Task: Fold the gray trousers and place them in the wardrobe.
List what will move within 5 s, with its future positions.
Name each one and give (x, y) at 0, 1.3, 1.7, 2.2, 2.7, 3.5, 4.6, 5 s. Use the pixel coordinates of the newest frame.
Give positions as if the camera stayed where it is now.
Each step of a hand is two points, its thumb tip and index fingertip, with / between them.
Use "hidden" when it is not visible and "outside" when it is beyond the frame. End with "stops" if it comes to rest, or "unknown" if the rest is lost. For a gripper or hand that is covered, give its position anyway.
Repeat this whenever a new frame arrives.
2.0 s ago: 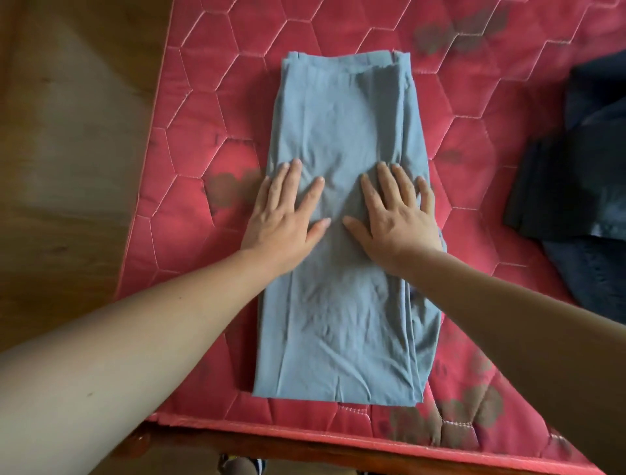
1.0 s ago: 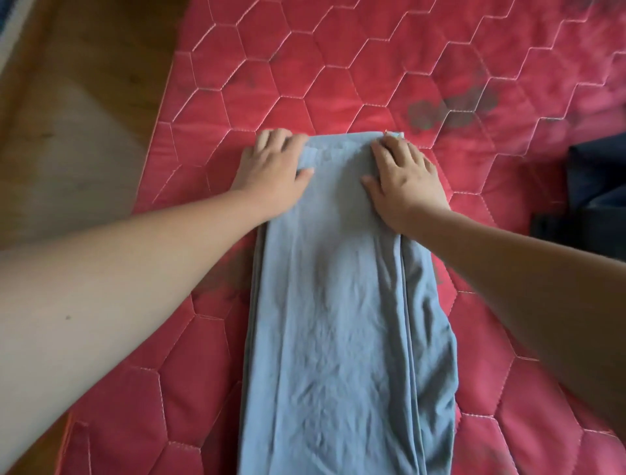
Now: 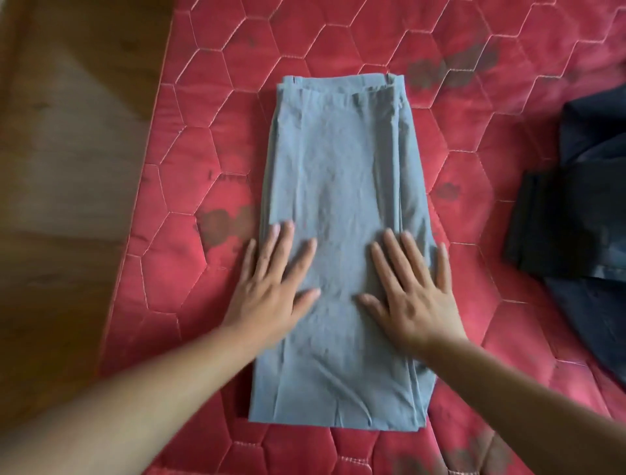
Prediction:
light gray trousers: (340, 255) (350, 238) (353, 202) (348, 280) (352, 262) (346, 257) (352, 261) (350, 393)
left hand: (315, 287)/(308, 240) (263, 286)/(262, 285) (292, 252)/(293, 227) (276, 291)/(285, 274) (278, 240)/(285, 238) (328, 232)/(321, 190) (337, 213)/(329, 167) (304, 323)/(314, 295)
right hand: (365, 293)/(381, 247) (444, 313)/(436, 322) (414, 255)/(393, 239) (402, 313)/(391, 309) (408, 250)/(402, 241) (354, 233)/(375, 188) (361, 213)/(384, 168) (379, 333)/(385, 292)

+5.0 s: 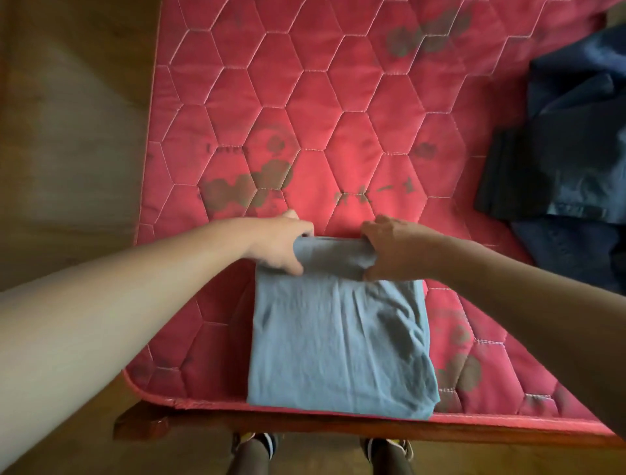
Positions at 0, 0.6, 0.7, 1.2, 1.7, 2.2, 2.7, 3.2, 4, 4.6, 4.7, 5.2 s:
light gray trousers: (342, 328) (348, 72) (350, 115) (342, 184) (342, 184) (342, 180) (326, 209) hidden hidden hidden hidden hidden
left hand: (300, 272)/(307, 249) (280, 116)/(303, 69) (283, 185)/(306, 146) (325, 211)/(313, 173) (324, 163)/(314, 128) (294, 180)/(264, 161) (253, 202)/(253, 190) unknown
right hand: (365, 277)/(370, 244) (421, 98)/(419, 51) (415, 176)/(406, 142) (343, 209)/(363, 166) (349, 161)/(361, 127) (377, 187)/(408, 152) (390, 199)/(383, 178) unknown

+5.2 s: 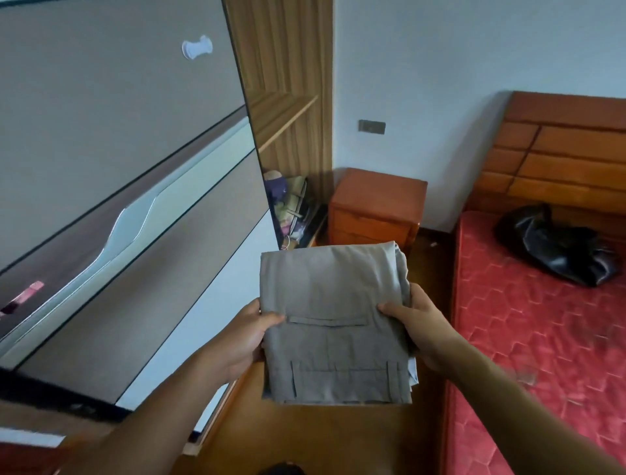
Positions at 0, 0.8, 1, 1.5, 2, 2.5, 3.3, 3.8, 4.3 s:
light gray trousers: (336, 324) (332, 160) (331, 148) (320, 118) (292, 114) (271, 109) (234, 113) (228, 118) (228, 118)
left hand: (284, 315)/(290, 304) (303, 156)/(307, 150) (307, 144)/(307, 139) (304, 119)/(295, 116) (279, 115)/(272, 111) (262, 110)/(254, 110) (228, 106)/(224, 106) (234, 114)/(219, 113) (236, 112)/(221, 112)
right hand: (378, 304)/(386, 286) (354, 143)/(361, 142) (351, 130)/(356, 130) (331, 100)/(330, 96) (302, 96)/(300, 97) (278, 91)/(275, 94) (243, 104)/(240, 101) (239, 108)/(234, 106) (239, 107)/(239, 109)

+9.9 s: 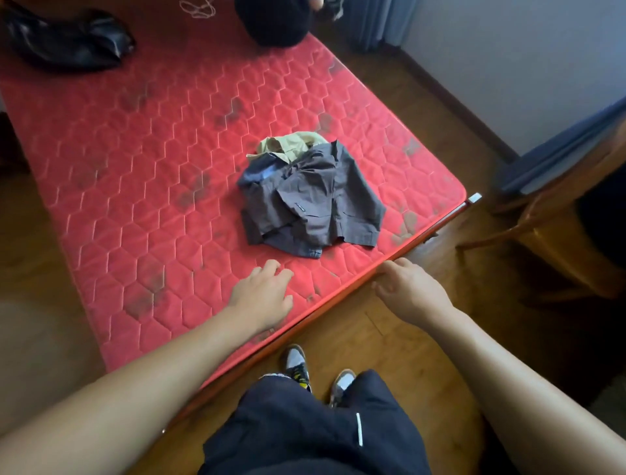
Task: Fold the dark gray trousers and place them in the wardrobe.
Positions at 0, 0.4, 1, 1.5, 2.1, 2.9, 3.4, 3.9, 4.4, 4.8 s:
dark gray trousers: (315, 201) (315, 201) (316, 196) (304, 173) (88, 148) outside outside outside outside outside
left hand: (291, 295)/(290, 273) (310, 249)/(315, 233) (308, 221)/(308, 218) (296, 161)/(287, 163) outside unknown
right hand: (374, 284)/(373, 268) (370, 241)/(369, 236) (355, 244)/(359, 223) (326, 184)/(318, 175) (134, 65)/(34, 18) outside unknown

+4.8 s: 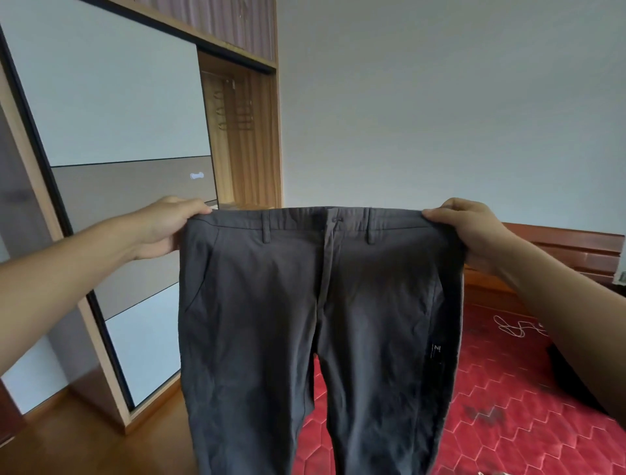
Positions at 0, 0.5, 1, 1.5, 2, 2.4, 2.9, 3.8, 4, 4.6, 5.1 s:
dark gray trousers: (319, 333) (330, 355) (347, 370) (325, 377) (291, 380) (284, 381) (295, 380) (339, 361) (331, 357) (273, 322) (274, 329)
left hand: (213, 214)/(220, 222) (321, 257)/(330, 258) (345, 278)/(349, 269) (307, 277)/(318, 276) (277, 268)/(294, 266) (270, 266)/(286, 261) (268, 278)/(282, 268) (337, 274)/(332, 260) (339, 260)/(343, 251) (280, 191)/(296, 180) (261, 205)/(277, 191)
right hand: (422, 215)/(439, 220) (341, 248)/(338, 254) (350, 271)/(347, 264) (376, 286)/(375, 300) (365, 306)/(355, 311) (339, 315)/(339, 309) (358, 303)/(370, 308) (360, 306)/(367, 309) (353, 303)/(357, 303) (373, 317)/(363, 322) (368, 323)/(359, 321)

